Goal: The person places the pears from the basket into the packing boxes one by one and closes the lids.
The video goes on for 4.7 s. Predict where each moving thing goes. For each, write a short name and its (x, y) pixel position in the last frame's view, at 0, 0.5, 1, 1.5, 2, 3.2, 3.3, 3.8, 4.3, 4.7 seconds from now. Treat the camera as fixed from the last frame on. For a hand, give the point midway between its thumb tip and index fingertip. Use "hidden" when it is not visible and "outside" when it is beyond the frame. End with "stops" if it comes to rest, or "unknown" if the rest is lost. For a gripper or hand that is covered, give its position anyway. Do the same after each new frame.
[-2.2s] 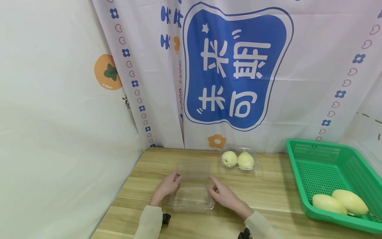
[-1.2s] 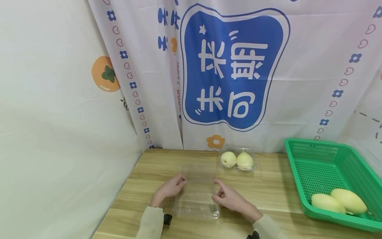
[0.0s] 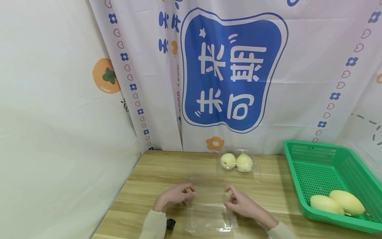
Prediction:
clear plastic clamshell box: (209, 202) (215, 205) (224, 205) (232, 206) (238, 206) (240, 207) stops
left hand: (190, 193) (196, 195) (204, 196) (211, 196) (217, 195) (220, 196) stops
right hand: (219, 197) (226, 201) (234, 202) (241, 201) (248, 200) (252, 194) (253, 193) (256, 188) (262, 181) (271, 177)

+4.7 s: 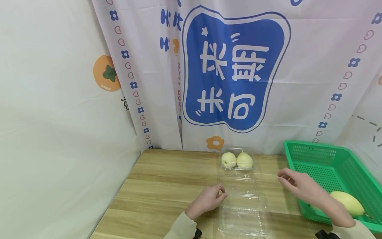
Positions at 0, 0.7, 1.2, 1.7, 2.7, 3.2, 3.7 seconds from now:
right hand: (272, 178) (287, 178) (292, 182) (296, 186) (304, 193) (304, 197) (302, 200)

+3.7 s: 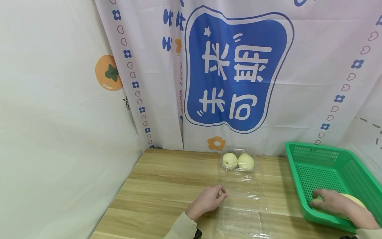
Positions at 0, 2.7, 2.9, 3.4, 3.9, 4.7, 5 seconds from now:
pale yellow pear: (326, 207) (323, 203) (323, 203) (323, 201) (321, 197) (320, 191) (319, 190)
right hand: (303, 202) (300, 198) (300, 196) (301, 190) (299, 185) (302, 177) (300, 176)

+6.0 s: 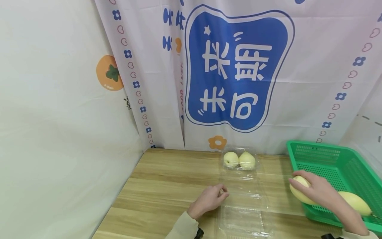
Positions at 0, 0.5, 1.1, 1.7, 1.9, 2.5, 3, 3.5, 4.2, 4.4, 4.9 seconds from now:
pale yellow pear: (303, 190) (297, 191) (282, 197) (272, 203) (268, 204) (259, 209) (255, 214) (251, 217) (251, 221) (250, 222) (253, 224)
right hand: (284, 178) (277, 179) (263, 185) (253, 191) (249, 193) (241, 200) (236, 208) (233, 215) (237, 228) (237, 230) (236, 227)

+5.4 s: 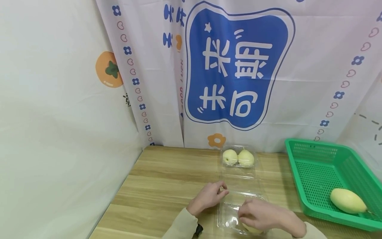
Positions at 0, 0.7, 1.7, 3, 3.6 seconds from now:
right hand: (234, 220) (249, 203) (268, 182) (291, 166) (296, 170)

